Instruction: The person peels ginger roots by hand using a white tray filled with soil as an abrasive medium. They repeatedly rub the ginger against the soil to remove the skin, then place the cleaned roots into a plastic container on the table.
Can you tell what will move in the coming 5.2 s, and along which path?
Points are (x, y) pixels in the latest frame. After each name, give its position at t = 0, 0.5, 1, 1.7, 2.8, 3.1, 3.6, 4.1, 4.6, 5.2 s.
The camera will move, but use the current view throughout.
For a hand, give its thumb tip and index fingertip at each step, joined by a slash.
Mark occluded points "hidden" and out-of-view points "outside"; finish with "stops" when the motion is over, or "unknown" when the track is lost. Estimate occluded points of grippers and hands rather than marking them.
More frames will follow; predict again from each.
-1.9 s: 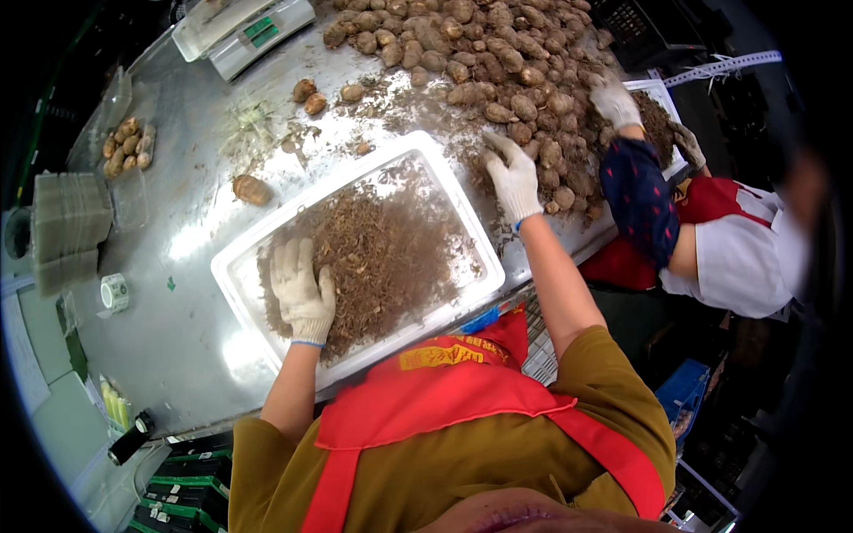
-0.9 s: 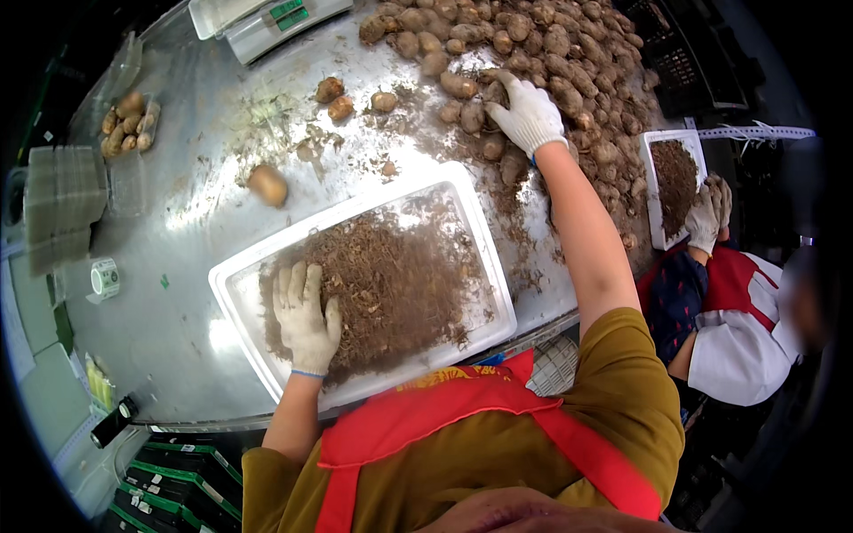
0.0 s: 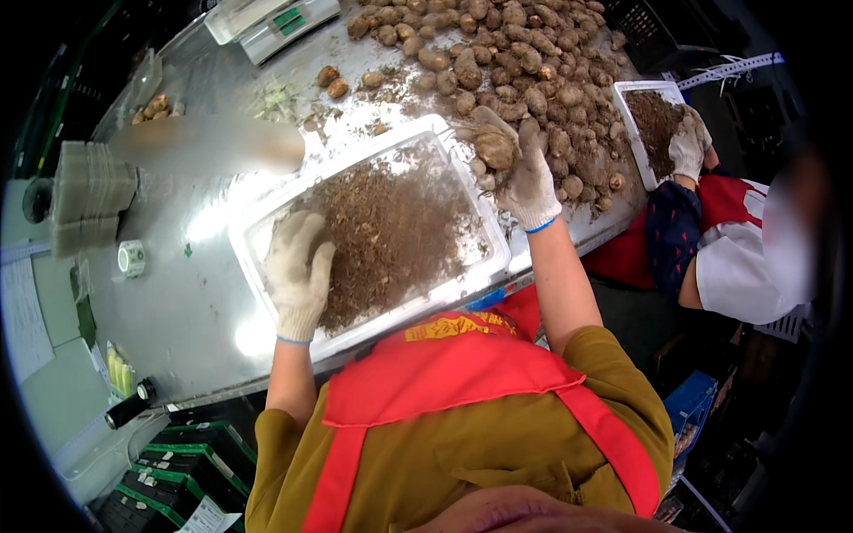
brown oval root: (493, 148) (422, 201) (396, 214) (392, 234) (389, 237) (390, 242) (393, 242) (395, 239) stops
left hand: (326, 246)/(320, 225) (399, 235)/(384, 195) (402, 237)/(384, 191) (412, 262)/(379, 189) (402, 258)/(380, 186) (397, 263)/(378, 188) (402, 266)/(378, 188) (404, 271)/(374, 192) (402, 270)/(386, 200) (405, 261)/(394, 212)
right hand: (539, 128)/(482, 115) (432, 198)/(413, 165) (429, 204)/(419, 181) (437, 204)/(427, 189) (402, 230)/(396, 207) (434, 193)/(429, 190) (436, 201)/(442, 204) (435, 192)/(432, 195) (427, 221)/(419, 211) (425, 208)/(426, 206)

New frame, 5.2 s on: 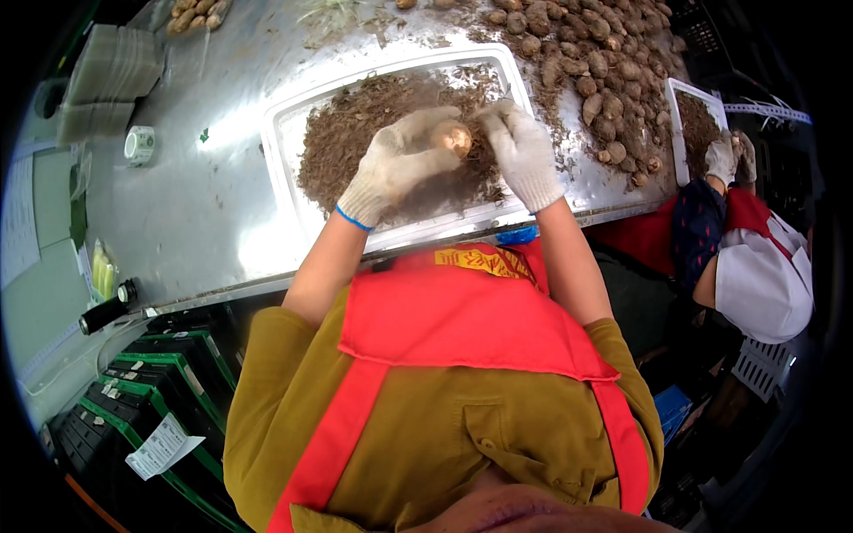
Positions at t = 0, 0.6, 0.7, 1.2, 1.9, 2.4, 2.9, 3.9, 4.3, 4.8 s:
brown oval root: (450, 139) (451, 149) (444, 142) (441, 126) (434, 127) (432, 121) (433, 120) (447, 118) (444, 114) (437, 115)
left hand: (455, 164)/(449, 118) (457, 172)/(447, 105) (451, 168)/(441, 102) (438, 129)/(432, 99) (441, 143)/(430, 99) (435, 132)/(430, 93) (432, 117)/(431, 101) (454, 137)/(453, 103) (459, 137)/(443, 93) (457, 130)/(445, 83)
right hand: (485, 118)/(482, 120) (469, 119)/(465, 116) (484, 117)/(478, 119) (467, 140)/(468, 120) (469, 140)/(464, 120) (486, 128)/(482, 115) (468, 151)/(468, 134) (478, 115)/(474, 104) (508, 108)/(493, 102) (504, 107)/(500, 107)

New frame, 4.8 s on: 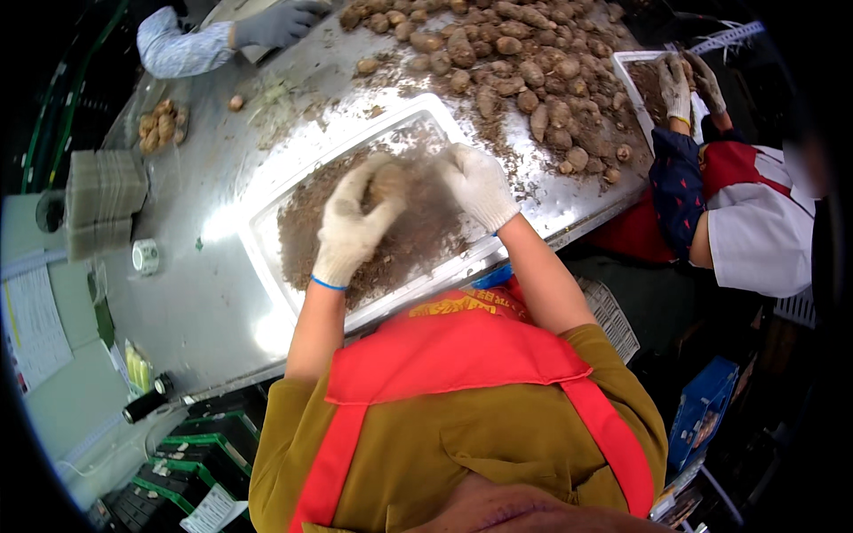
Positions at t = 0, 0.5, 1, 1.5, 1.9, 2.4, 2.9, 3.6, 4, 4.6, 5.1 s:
brown oval root: (388, 184) (329, 73) (330, 81) stops
brown tapered root: (526, 101) (526, 101) (530, 102) (522, 102) (484, 138) (407, 214) (394, 214) (388, 213) (396, 226) (405, 237) (391, 238)
left hand: (398, 202)/(380, 156) (356, 133)/(340, 115) (378, 199)/(371, 158) (384, 208)/(372, 169) (399, 213)/(391, 170) (405, 229)/(400, 190) (396, 231)/(382, 193) (384, 218)/(382, 178) (379, 228)/(391, 195) (383, 236)/(398, 211) (381, 231)/(392, 205)
right hand: (443, 160)/(443, 158) (480, 161)/(476, 164) (533, 124)/(540, 98) (522, 109)/(524, 86) (509, 143)/(491, 115) (445, 195)/(426, 186) (425, 210)/(418, 198) (418, 202)/(406, 171) (410, 188)/(405, 184) (401, 195)/(402, 193) (408, 212)/(406, 210)

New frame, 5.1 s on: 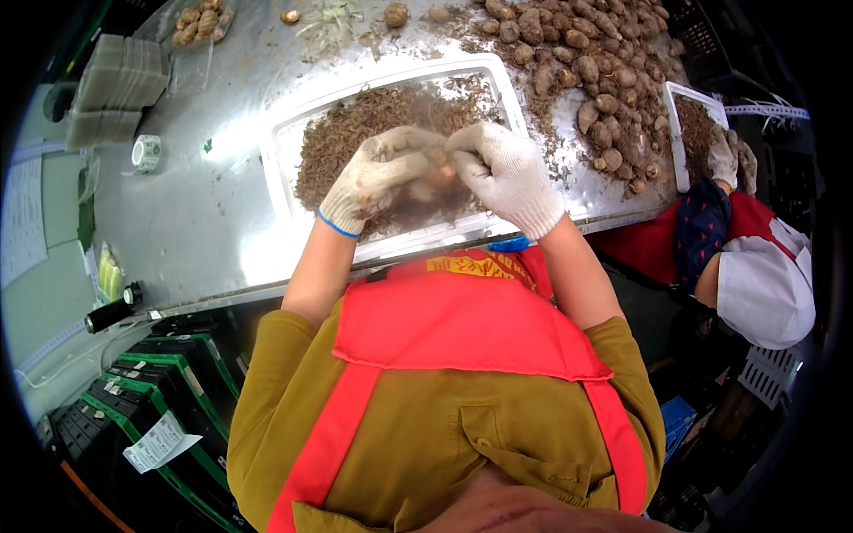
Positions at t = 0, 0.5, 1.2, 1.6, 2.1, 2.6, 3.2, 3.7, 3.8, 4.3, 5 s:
brown tapered root: (439, 168) (438, 157) (439, 143) (442, 143) (434, 139) (439, 143) (437, 137) (434, 143) (436, 141) (440, 149) (440, 156)
left hand: (426, 161)/(440, 141) (422, 164)/(437, 129) (427, 159)/(434, 120) (432, 160)/(433, 117) (442, 154)/(433, 120) (451, 155)/(434, 123) (442, 149)/(429, 116) (437, 144)/(429, 116) (438, 147)/(429, 114) (441, 166)/(431, 107) (444, 178)/(432, 109)
right hand: (459, 150)/(456, 148) (469, 151)/(458, 141) (463, 148)/(463, 130) (469, 139)/(458, 129) (459, 149)/(457, 131) (469, 136)/(466, 128) (464, 147)/(460, 127) (476, 138)/(465, 123) (469, 144)/(460, 127) (478, 136)/(465, 123) (476, 149)/(464, 133)

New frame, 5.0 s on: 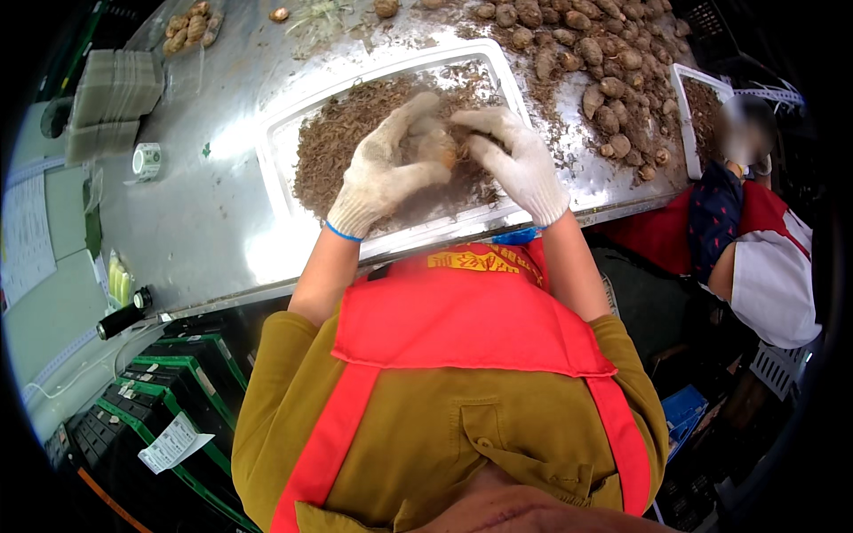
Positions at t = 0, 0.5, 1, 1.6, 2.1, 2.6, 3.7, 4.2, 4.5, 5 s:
brown tapered root: (437, 149) (434, 143) (430, 141) (427, 134) (429, 137) (427, 137) (432, 132) (428, 138) (425, 139) (423, 131)
left hand: (442, 172)/(426, 100) (431, 154)/(426, 99) (434, 155)/(425, 100) (427, 138)/(431, 106) (425, 141)/(432, 107) (431, 147)/(429, 111) (430, 134)/(426, 104) (421, 126)/(435, 109) (393, 120)/(440, 113) (394, 114)/(446, 122)
right hand: (474, 141)/(461, 124) (472, 140)/(464, 127) (470, 132)/(458, 118) (456, 147)/(455, 126) (478, 130)/(476, 111) (481, 123)/(476, 117) (460, 137)/(456, 128) (450, 147)/(454, 133) (490, 122)/(486, 115) (478, 115)/(475, 108)

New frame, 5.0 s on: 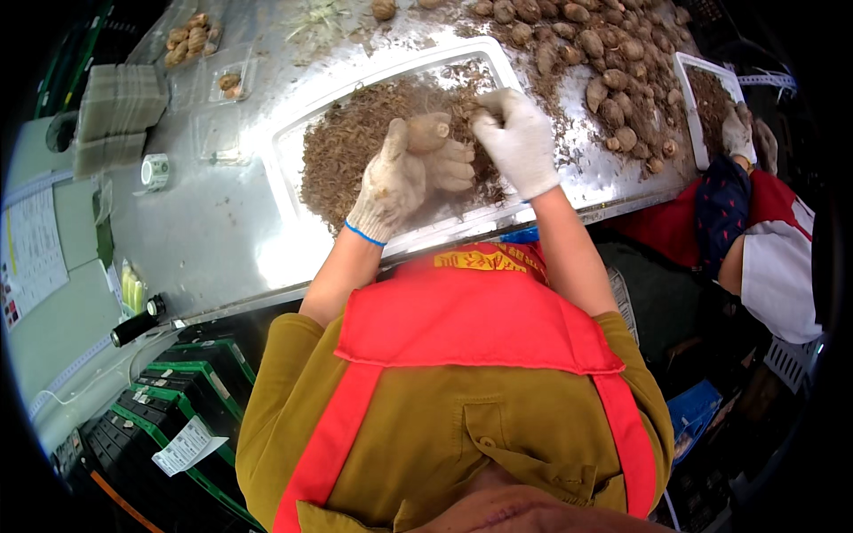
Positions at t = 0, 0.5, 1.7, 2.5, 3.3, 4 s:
brown tapered root: (426, 132) (424, 130) (364, 19) stops
brown hairy root: hidden hidden (569, 55) (567, 56) (483, 111) (430, 113)
left hand: (394, 117)/(448, 122) (396, 111)/(438, 126) (425, 135)/(426, 121) (401, 110)/(404, 100) (447, 127)/(451, 114) (419, 123)/(426, 103)
right hand: (479, 114)/(475, 106) (479, 118)/(478, 118) (561, 80)/(575, 66) (562, 62)/(576, 46) (533, 106)/(490, 89) (499, 125)/(496, 100)

